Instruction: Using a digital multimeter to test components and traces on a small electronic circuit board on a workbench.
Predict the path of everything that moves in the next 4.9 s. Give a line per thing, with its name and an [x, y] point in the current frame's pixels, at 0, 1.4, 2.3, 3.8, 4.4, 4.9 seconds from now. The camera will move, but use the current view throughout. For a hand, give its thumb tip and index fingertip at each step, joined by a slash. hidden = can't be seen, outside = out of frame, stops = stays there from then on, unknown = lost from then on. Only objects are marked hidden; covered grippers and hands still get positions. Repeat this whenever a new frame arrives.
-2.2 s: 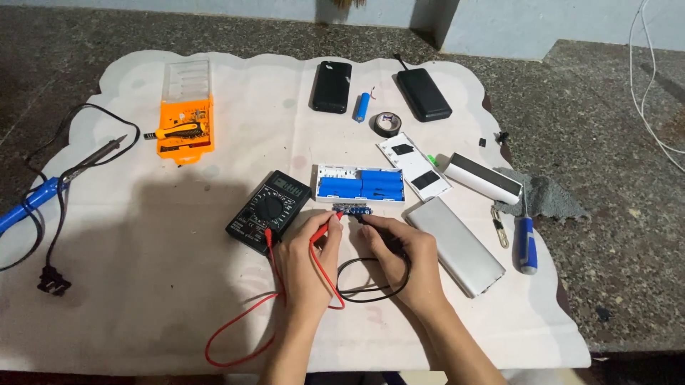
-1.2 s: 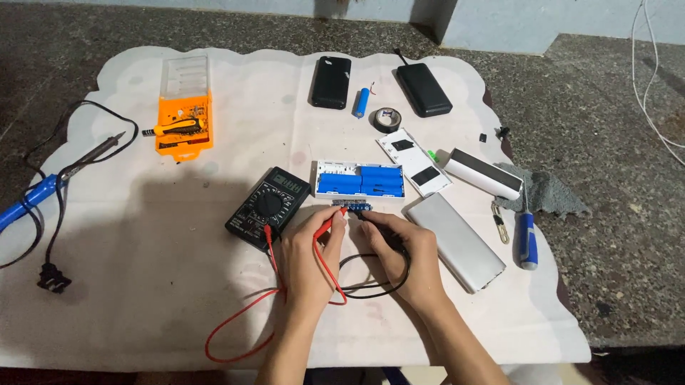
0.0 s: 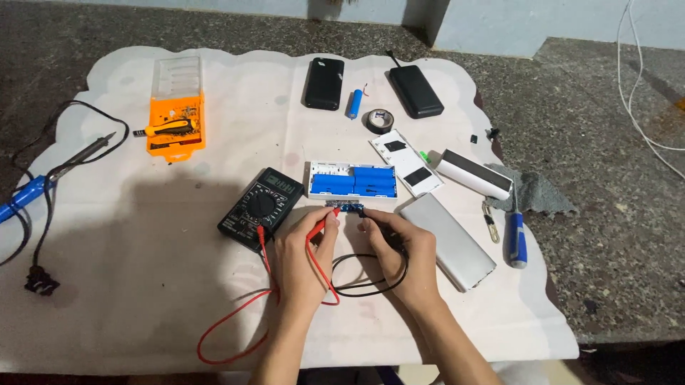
left hand: [335, 209]/[336, 203] [336, 213]/[337, 207] [344, 215]/[344, 207] stops

